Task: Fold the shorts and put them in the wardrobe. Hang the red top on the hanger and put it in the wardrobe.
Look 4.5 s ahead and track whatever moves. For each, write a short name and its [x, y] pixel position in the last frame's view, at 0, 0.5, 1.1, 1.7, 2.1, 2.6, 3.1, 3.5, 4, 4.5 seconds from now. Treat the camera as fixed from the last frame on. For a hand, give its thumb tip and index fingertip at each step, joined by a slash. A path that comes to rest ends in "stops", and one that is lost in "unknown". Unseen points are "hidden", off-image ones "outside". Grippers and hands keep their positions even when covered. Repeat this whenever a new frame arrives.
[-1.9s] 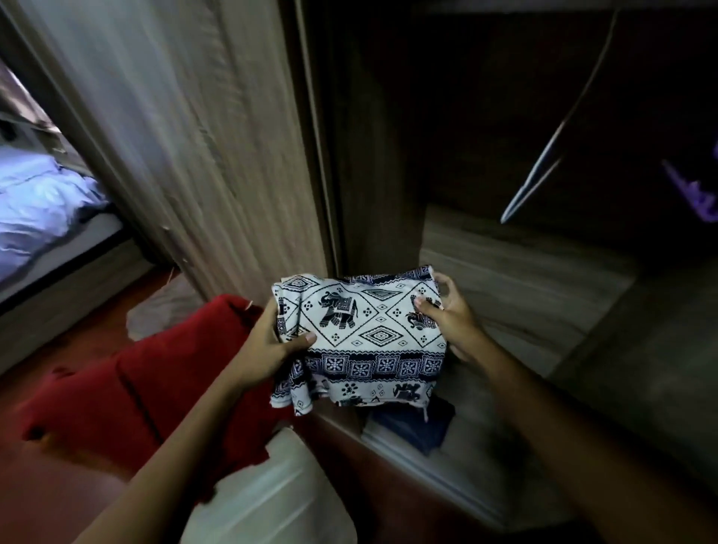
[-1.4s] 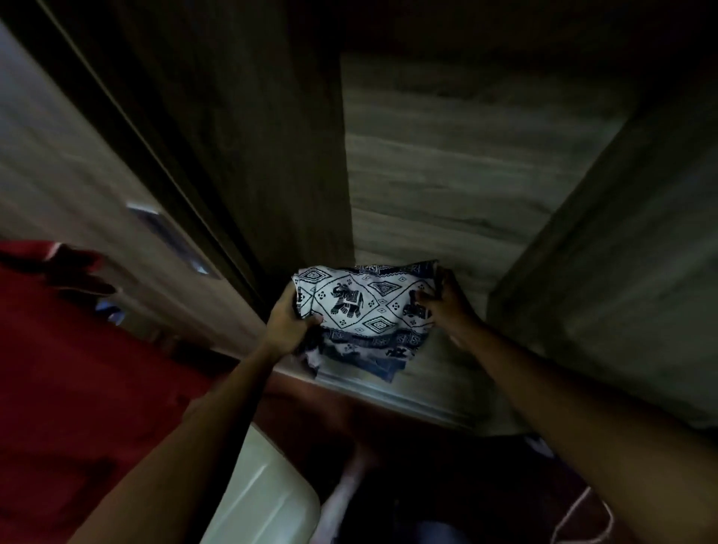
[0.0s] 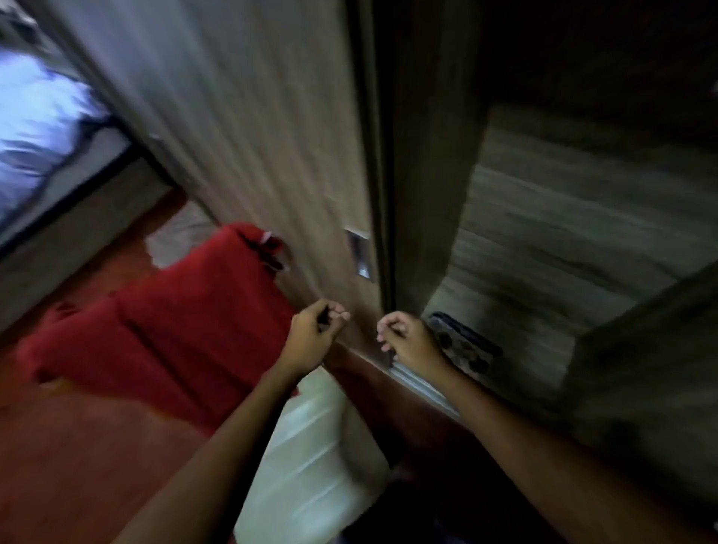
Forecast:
red polo shirt: [174, 337] [174, 337] [188, 342] [157, 340] [162, 342] [112, 327] [19, 292] outside [310, 217] [684, 256]
left hand: [336, 314]/[332, 315] [96, 248]/[93, 255] [85, 278]/[85, 271] [62, 275]/[63, 272] [74, 277]/[67, 273] [57, 219]/[37, 183] outside outside unknown
right hand: [376, 329]/[373, 330] [177, 240]/[176, 245] [218, 237]/[233, 235] [149, 241]/[169, 262] [119, 265]/[161, 259] [76, 195]/[67, 185] outside outside outside outside

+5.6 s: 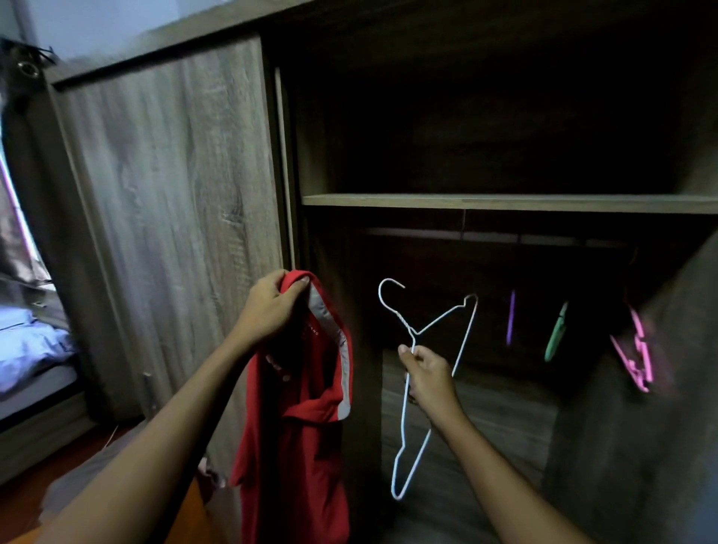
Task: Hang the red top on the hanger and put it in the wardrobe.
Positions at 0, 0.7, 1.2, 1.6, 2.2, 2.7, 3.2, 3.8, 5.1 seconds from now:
red polo shirt: [297, 426] [299, 428] [325, 417] [364, 417] [383, 411] [377, 413] [335, 420] [326, 406] [443, 396]
white wire hanger: [424, 376] [406, 320] [353, 280] [380, 304] [389, 296] [372, 308] [344, 308] [328, 277] [382, 291]
left hand: [305, 277]/[298, 292] [308, 282]/[309, 285] [317, 255]/[320, 254] [251, 297]/[243, 296] [253, 295]/[244, 298] [269, 280]/[260, 298] [303, 279]/[275, 291] [289, 265]/[269, 285] [294, 231]/[254, 197]
right hand: [399, 349]/[407, 372] [438, 303]/[433, 352] [390, 264]/[408, 302] [374, 276]/[417, 300] [384, 276]/[426, 295] [366, 287]/[409, 298] [337, 284]/[353, 296] [388, 275]/[385, 271] [411, 285]/[425, 299]

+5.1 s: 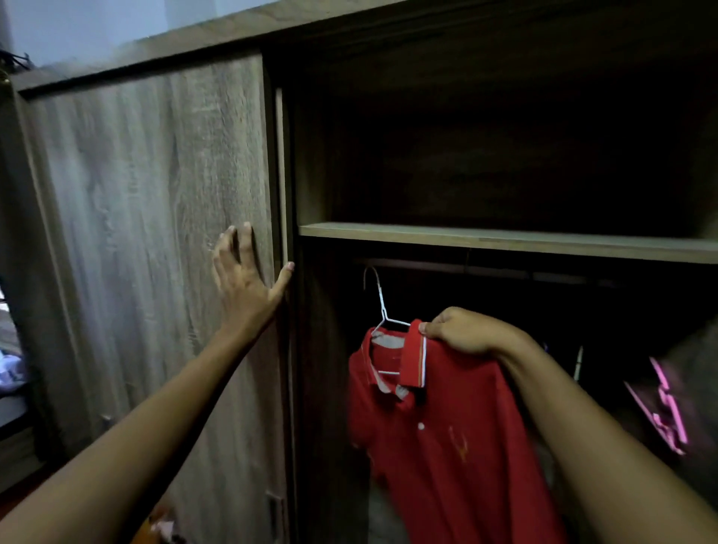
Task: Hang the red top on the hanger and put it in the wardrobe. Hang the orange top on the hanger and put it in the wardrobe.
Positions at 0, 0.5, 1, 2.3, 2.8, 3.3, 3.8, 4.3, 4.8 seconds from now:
red polo shirt: [449, 449] [350, 415] [333, 427] [327, 478] stops
white wire hanger: [388, 337] [360, 296] [337, 306] hidden hidden hidden hidden hidden hidden
orange T-shirt: [146, 533] hidden hidden outside outside outside outside outside outside
left hand: [288, 265]/[245, 226] [285, 265]/[247, 229] [288, 266]/[251, 231] outside unknown
right hand: [418, 328]/[433, 344] [362, 303]/[352, 322] [337, 335]/[329, 329] [121, 511]/[138, 510] unknown

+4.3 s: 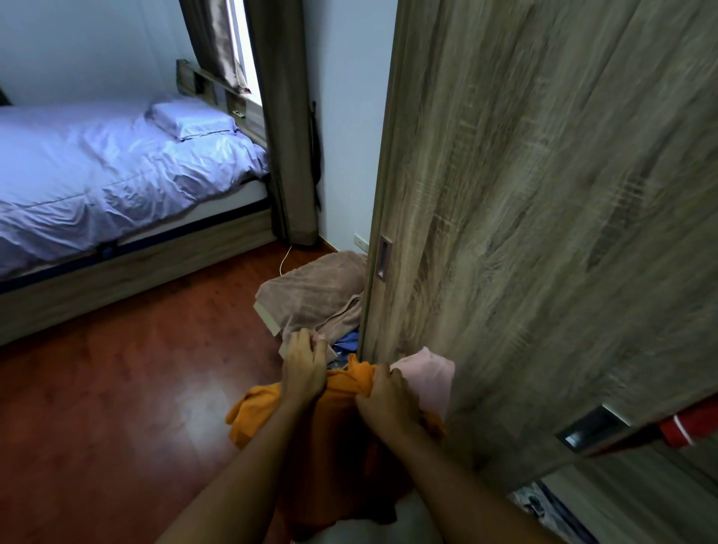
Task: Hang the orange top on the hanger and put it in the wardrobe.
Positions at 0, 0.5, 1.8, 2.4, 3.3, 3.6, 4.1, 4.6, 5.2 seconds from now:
orange T-shirt: [337, 443] [348, 436] outside outside outside outside outside hidden hidden
left hand: [319, 336]/[320, 347] [331, 348]/[326, 322] outside outside outside outside unknown
right hand: [363, 387]/[376, 372] [380, 341]/[369, 340] outside outside outside outside unknown

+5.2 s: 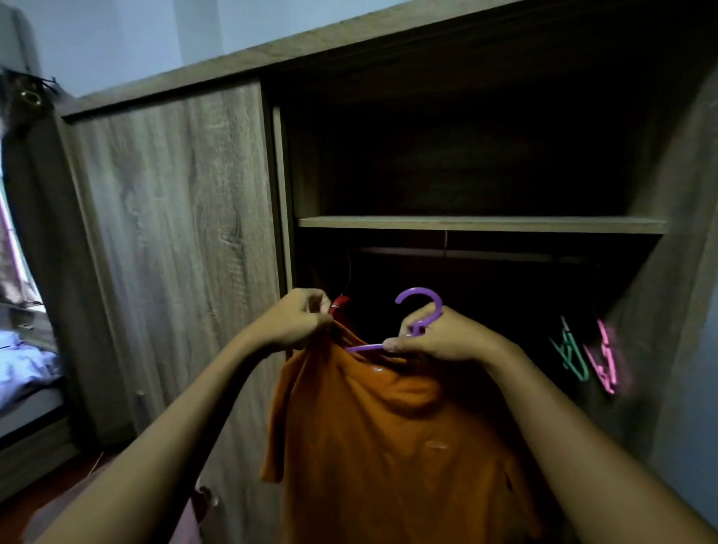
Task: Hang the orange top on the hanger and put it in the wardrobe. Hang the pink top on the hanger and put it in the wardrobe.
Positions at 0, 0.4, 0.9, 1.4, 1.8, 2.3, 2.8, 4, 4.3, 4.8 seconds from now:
orange T-shirt: [393, 443] [379, 429] [383, 437] [383, 429] [424, 431] [409, 393] [368, 385] hidden hidden [235, 464]
purple plastic hanger: [404, 339] [404, 323] [389, 325] [387, 329] [403, 337] [393, 278] hidden hidden hidden hidden
pink polo shirt: [185, 522] [185, 522] [185, 522] [185, 522] [185, 522] [185, 522] [185, 522] [185, 522] [41, 538] [41, 532]
left hand: [325, 318]/[324, 314] [328, 311]/[326, 305] [341, 341]/[330, 337] [335, 322]/[319, 333] [332, 303]/[325, 290] [295, 265]/[263, 241] [283, 271]/[265, 243] [48, 511]/[29, 530] [44, 510]/[26, 527] [36, 502]/[24, 522]
right hand: [384, 341]/[409, 350] [386, 320]/[414, 333] [383, 310]/[400, 326] [448, 348]/[455, 359] [459, 329]/[473, 347] [406, 303]/[400, 305] [370, 298]/[373, 297] [134, 469]/[150, 472] [160, 473]/[171, 474] [157, 475]/[148, 486]

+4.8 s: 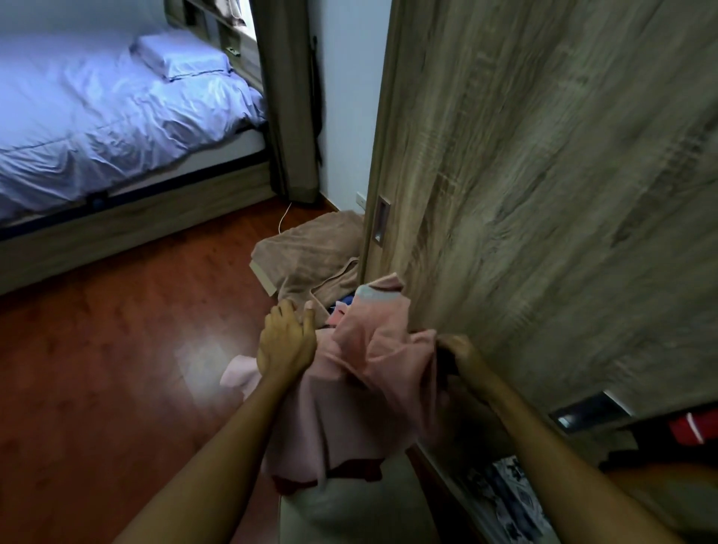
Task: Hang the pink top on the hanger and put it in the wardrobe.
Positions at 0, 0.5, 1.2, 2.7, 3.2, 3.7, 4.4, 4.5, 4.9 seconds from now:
pink polo shirt: [348, 393] [350, 400] [341, 398] [349, 401] [333, 523] outside [373, 537] outside outside
left hand: [308, 306]/[296, 317] [311, 311]/[298, 318] [312, 313]/[300, 320] [317, 309]/[304, 300] [252, 236]/[259, 250] [365, 165]/[330, 204] [230, 51]/[266, 19] [257, 20]/outside outside
right hand: [428, 338]/[420, 349] [378, 331]/[370, 314] [387, 369]/[389, 382] [390, 274]/[387, 264] [398, 242]/[393, 227] [378, 262]/[402, 206] outside outside unknown

